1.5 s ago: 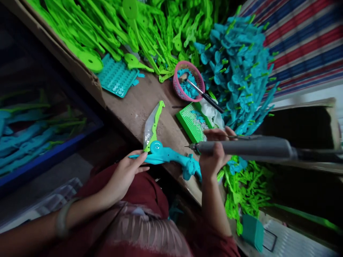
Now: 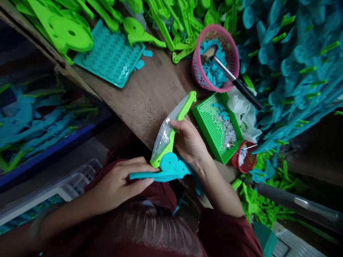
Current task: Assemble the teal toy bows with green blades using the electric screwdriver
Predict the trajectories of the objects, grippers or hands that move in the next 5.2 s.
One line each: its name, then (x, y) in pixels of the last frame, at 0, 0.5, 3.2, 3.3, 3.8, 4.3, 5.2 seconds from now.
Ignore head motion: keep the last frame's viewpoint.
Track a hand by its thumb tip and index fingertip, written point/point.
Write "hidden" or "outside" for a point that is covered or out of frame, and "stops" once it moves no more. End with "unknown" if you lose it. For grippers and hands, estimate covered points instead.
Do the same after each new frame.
teal toy bow with green blades: (183, 170) (183, 165) (194, 165) (189, 166) (182, 165) (179, 163) (203, 181)
small hammer with black handle: (232, 76) (232, 76) (287, 79) (219, 101) (195, 113) (205, 177) (247, 217)
left hand: (151, 179)/(159, 174) (156, 170)/(157, 163) (194, 193)/(209, 176) (194, 195)/(208, 180) (199, 192)/(210, 184) (196, 182)/(198, 181) (194, 191)/(218, 201)
right hand: (169, 122)/(171, 122) (166, 120)/(168, 121) (240, 97)/(235, 72) (217, 106)/(212, 73) (183, 131)/(174, 106) (203, 177)/(188, 166) (244, 222)/(248, 209)

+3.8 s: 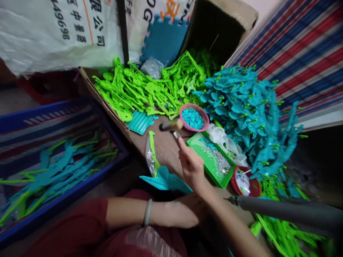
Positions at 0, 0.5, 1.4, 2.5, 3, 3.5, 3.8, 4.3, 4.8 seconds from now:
teal toy bow with green blades: (182, 186) (181, 187) (203, 201) (203, 202) (203, 202) (200, 198) (200, 197) (199, 199) (221, 198)
small hammer with black handle: (180, 143) (196, 187) outside hidden hidden outside stops
left hand: (204, 219)/(213, 210) (200, 209)/(204, 211) (201, 223)/(227, 232) outside outside (197, 219)/(208, 213) (199, 219)/(209, 213) (193, 213)/(207, 211) (220, 209)/(223, 193)
right hand: (176, 154)/(169, 141) (198, 191)/(183, 179) outside (246, 181)/(243, 182) (266, 186)/(259, 180) (235, 219)/(228, 216) (226, 228)/(220, 222) (220, 225)/(214, 220) (269, 256)/(269, 242)

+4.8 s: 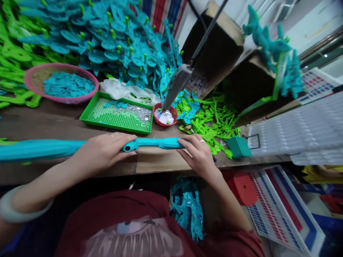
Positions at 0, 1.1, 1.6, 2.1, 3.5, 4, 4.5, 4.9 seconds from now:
teal toy bow with green blades: (131, 145) (126, 158) (122, 155) (118, 152) outside hidden outside (122, 204)
left hand: (134, 155)/(137, 139) (75, 170)/(77, 155) unknown
right hand: (178, 151)/(176, 143) (171, 172)/(162, 172) (201, 158)/(205, 152) (159, 154)/(161, 140) unknown

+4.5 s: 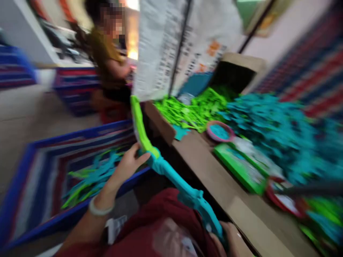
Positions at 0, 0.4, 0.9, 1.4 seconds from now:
teal toy bow with green blades: (196, 200) (211, 217) (216, 219) (217, 224)
small hammer with black handle: outside outside outside (220, 173)
left hand: (145, 147)/(142, 144) (208, 196)/(205, 196) (219, 201)/(212, 209) (219, 202)/(214, 209)

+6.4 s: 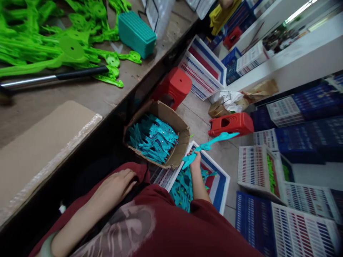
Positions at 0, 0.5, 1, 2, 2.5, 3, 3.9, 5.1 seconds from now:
teal bow half shell: (206, 146) (215, 131) (52, 216) hidden hidden hidden outside outside
left hand: (134, 181)/(136, 181) (134, 179)/(137, 172) unknown
right hand: (195, 146)/(193, 145) (205, 139)/(207, 137) (92, 178)/(27, 184) unknown

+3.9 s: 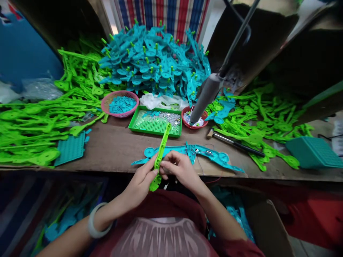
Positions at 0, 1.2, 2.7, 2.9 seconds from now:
green plastic blade arm: (160, 157) (151, 145) (160, 139) (158, 138)
left hand: (157, 169)/(164, 156) (152, 151)/(155, 152) (159, 148)/(160, 161) (157, 147)/(157, 160)
right hand: (160, 162)/(166, 164) (167, 160)/(166, 155) (161, 142)/(166, 146) (160, 145)/(161, 145)

